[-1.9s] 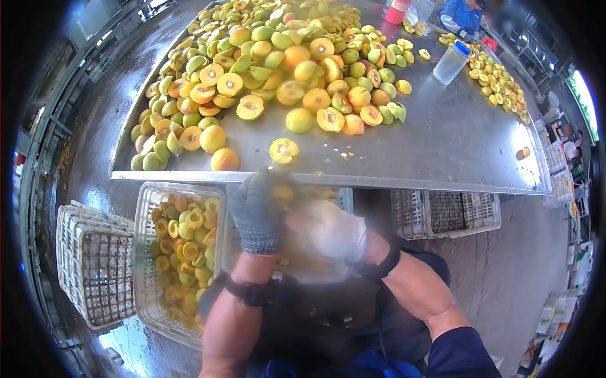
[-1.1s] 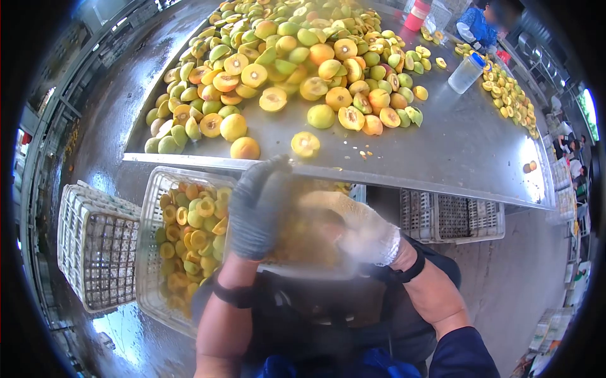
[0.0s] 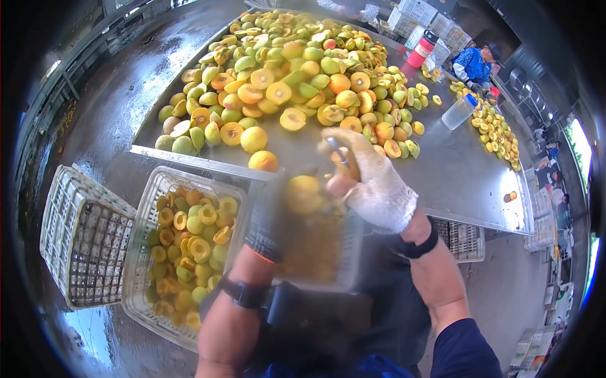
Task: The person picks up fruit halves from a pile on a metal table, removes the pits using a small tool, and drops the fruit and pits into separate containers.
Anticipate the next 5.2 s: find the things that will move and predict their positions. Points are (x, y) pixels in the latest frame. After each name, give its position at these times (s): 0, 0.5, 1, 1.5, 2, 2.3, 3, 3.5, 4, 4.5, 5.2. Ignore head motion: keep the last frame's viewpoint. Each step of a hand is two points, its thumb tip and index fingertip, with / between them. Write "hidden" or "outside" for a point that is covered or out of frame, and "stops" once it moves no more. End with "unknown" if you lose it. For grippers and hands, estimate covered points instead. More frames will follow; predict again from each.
yellow-green fruit half: (304, 194) (315, 187) (326, 189) (324, 191) (317, 191) (317, 194) (314, 197) (313, 194) (318, 196) (312, 198) (336, 205)
small metal pitting tool: (342, 157) hidden hidden hidden hidden hidden hidden hidden hidden hidden (346, 214)
left hand: (313, 189)/(310, 168) (330, 175)/(327, 156) (325, 171)/(336, 161) (325, 173)/(337, 170) (317, 171)/(331, 171) (317, 174)/(329, 173) (306, 175)/(321, 175) (309, 177)/(321, 175) (325, 185)/(329, 181) (311, 182)/(319, 182) (354, 193)/(357, 196)
right hand: (331, 171)/(329, 144) (340, 204)/(344, 200) (346, 207)/(352, 203) (336, 214)/(343, 215) (339, 215)/(347, 213) (335, 215)/(341, 213) (327, 224)/(334, 215) (325, 222)/(327, 217) (328, 217)/(332, 217) (328, 222)/(332, 222) (347, 226)/(345, 230)

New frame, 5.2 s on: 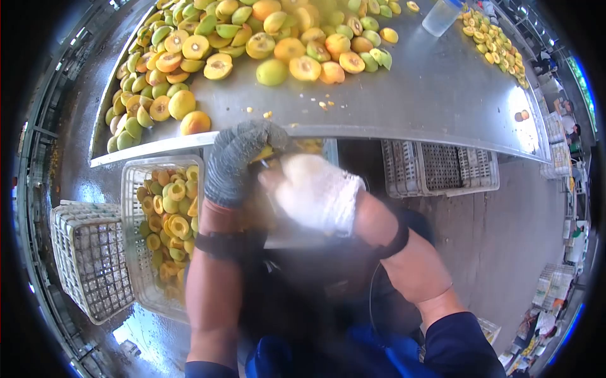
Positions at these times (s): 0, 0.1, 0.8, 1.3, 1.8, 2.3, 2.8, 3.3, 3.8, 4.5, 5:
yellow-green fruit half: (264, 152) (268, 153) (278, 150) (282, 150) (280, 152) (286, 165) (281, 167) (288, 166) (283, 171) (285, 168) (283, 151)
small metal pitting tool: (266, 163) (269, 164) (279, 167) (285, 166) hidden hidden hidden hidden hidden hidden hidden
left hand: (262, 135)/(275, 136) (267, 137)/(280, 137) (296, 180)/(279, 129) (293, 158)/(286, 132) (276, 136)/(280, 143) (293, 155)/(285, 152) (291, 167)/(287, 153) (288, 156)/(294, 148) (289, 165)/(289, 155) (307, 168)/(296, 148) (268, 133)/(278, 140)
right hand: (265, 181)/(275, 183) (265, 179)/(275, 181) (277, 179)/(285, 179) (278, 184)/(291, 201) (280, 178)/(290, 192) (289, 206)/(292, 203) (287, 182)/(288, 206) (286, 182)/(289, 211) (286, 205)/(291, 199) (293, 186)/(303, 204) (285, 185)/(301, 180)

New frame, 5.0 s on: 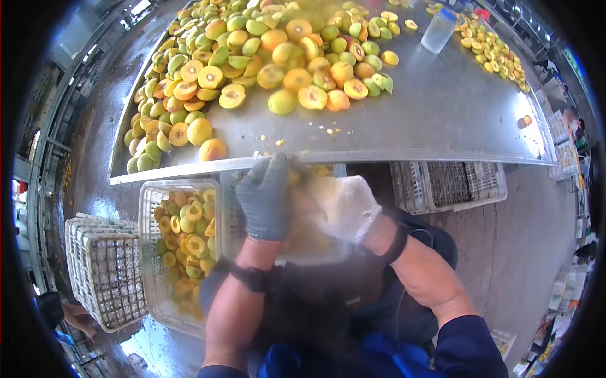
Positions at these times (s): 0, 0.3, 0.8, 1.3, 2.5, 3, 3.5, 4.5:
yellow-green fruit half: (294, 177) (284, 173) (247, 183) hidden hidden hidden hidden hidden
orange fruit half: (213, 150) (213, 150) (213, 150) (213, 150) (213, 150) (204, 142) (247, 169) (258, 153)
left hand: (281, 162)/(290, 167) (266, 154)/(279, 159) (209, 161)/(245, 153) (252, 175)/(263, 169) (189, 189)/(191, 193) (184, 181)/(194, 183) (250, 171)/(253, 155) (266, 163)/(252, 144)
right hand: (297, 207)/(311, 202) (289, 197)/(305, 194) (295, 205)/(276, 181) (299, 208)/(292, 170) (194, 161)/(212, 144) (194, 148)/(207, 142) (242, 191)/(232, 155) (290, 148)/(298, 161)

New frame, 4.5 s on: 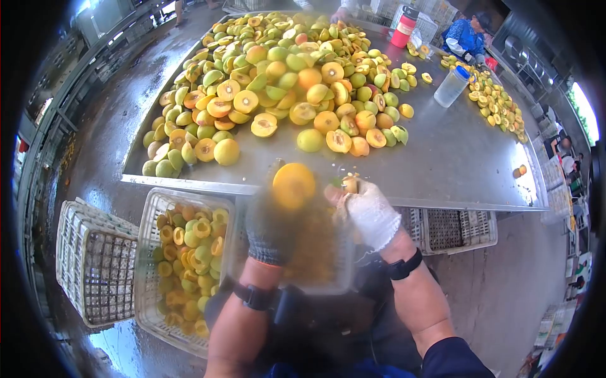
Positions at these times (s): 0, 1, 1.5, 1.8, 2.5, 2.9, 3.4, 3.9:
orange fruit half: (294, 186) (280, 195) (295, 192) (296, 192) (298, 204) (304, 189) (302, 204) (266, 193)
small metal pitting tool: (343, 182) (325, 190) (308, 198) (307, 198) hidden hidden hidden hidden
left hand: (301, 197)/(290, 177) (304, 198)/(287, 173) (296, 190)/(296, 168) (296, 189)/(297, 169) (305, 201)/(307, 196) (303, 192)/(307, 178) (300, 191)/(304, 182) (277, 188)/(275, 166)
right hand: (327, 187)/(330, 198) (322, 201)/(316, 199) (308, 218)/(317, 205) (304, 215)/(317, 203) (300, 227)/(308, 219) (310, 214)/(320, 207) (293, 243)/(301, 234) (318, 258)/(304, 238)

